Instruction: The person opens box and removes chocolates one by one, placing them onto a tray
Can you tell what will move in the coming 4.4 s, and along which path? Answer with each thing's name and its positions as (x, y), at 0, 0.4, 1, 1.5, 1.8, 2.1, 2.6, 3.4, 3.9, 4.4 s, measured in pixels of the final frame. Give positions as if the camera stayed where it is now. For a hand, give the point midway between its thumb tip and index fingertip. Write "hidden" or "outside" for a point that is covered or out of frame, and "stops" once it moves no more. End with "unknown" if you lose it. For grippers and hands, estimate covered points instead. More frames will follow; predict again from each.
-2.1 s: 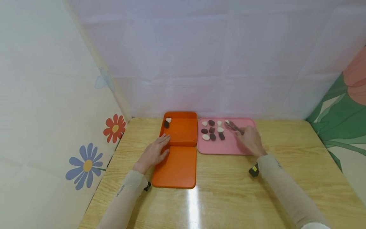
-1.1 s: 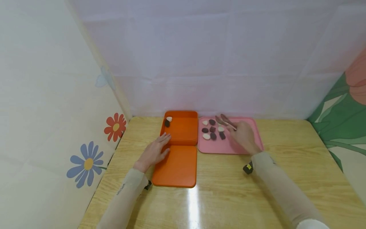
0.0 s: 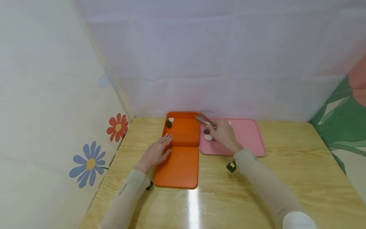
metal tongs: (206, 121) (198, 120) (189, 121) (182, 123) (180, 124) (178, 126) (176, 127) (176, 127) (176, 126) (177, 124)
right hand: (202, 128) (194, 127) (184, 125) (177, 127) (176, 128) (175, 131) (173, 133) (172, 133) (173, 132) (174, 131)

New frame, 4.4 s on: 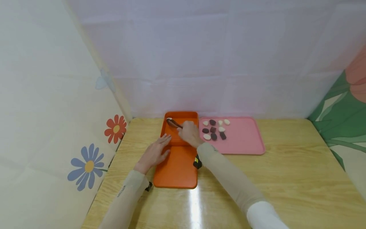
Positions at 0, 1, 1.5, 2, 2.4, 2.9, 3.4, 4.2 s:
metal tongs: (176, 124) (186, 126) (196, 125) (206, 128) (215, 130) (224, 131) (232, 131) (238, 134)
dark oval chocolate: (169, 122) (177, 121) (186, 120) (195, 121) (204, 123) (213, 123) (221, 124) (227, 127)
right hand: (173, 131) (181, 130) (192, 128) (201, 132) (210, 134) (221, 136) (228, 135) (234, 137)

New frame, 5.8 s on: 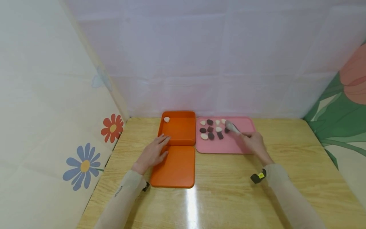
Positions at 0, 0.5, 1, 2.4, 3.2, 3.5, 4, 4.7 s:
metal tongs: (237, 130) (226, 125) (215, 122) (194, 116) (184, 118) (180, 119) (176, 121) (175, 121)
right hand: (233, 133) (221, 129) (210, 125) (189, 120) (179, 121) (176, 123) (173, 124) (172, 126)

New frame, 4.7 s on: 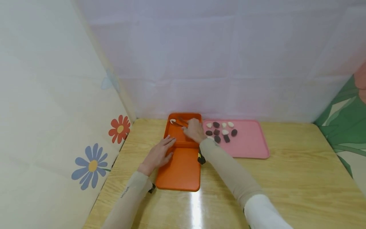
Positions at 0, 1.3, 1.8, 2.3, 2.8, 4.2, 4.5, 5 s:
metal tongs: (181, 123) (181, 124) (181, 123) (182, 123) (186, 122) (201, 124) (204, 124) (210, 127)
white heart-shaped chocolate: (173, 121) (175, 120) (175, 120) (174, 119) (178, 117) (190, 116) (193, 117) (199, 120)
right hand: (178, 128) (177, 130) (177, 130) (178, 129) (181, 128) (195, 128) (199, 130) (205, 134)

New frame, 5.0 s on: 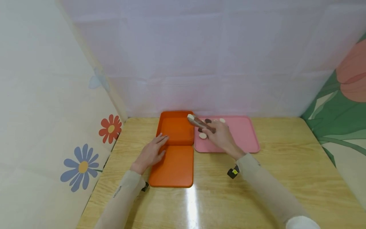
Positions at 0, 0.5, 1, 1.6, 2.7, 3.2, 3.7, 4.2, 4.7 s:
metal tongs: (202, 124) (214, 128) (221, 132) (228, 137) (235, 140) (235, 140) (239, 139) (247, 137) (253, 136)
white heart-shaped chocolate: (190, 117) (203, 121) (210, 124) (217, 129) (225, 134) stops
right hand: (198, 131) (209, 134) (216, 137) (224, 141) (232, 148) (233, 149) (236, 144) (244, 142) (250, 141)

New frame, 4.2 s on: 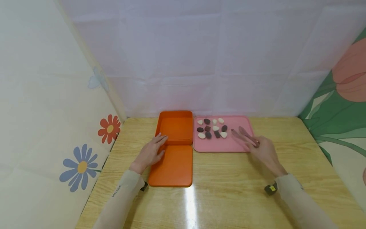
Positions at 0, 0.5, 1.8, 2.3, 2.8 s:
metal tongs: (245, 137) (252, 135) (261, 131) (261, 132) hidden
right hand: (242, 142) (249, 140) (258, 136) (259, 136) unknown

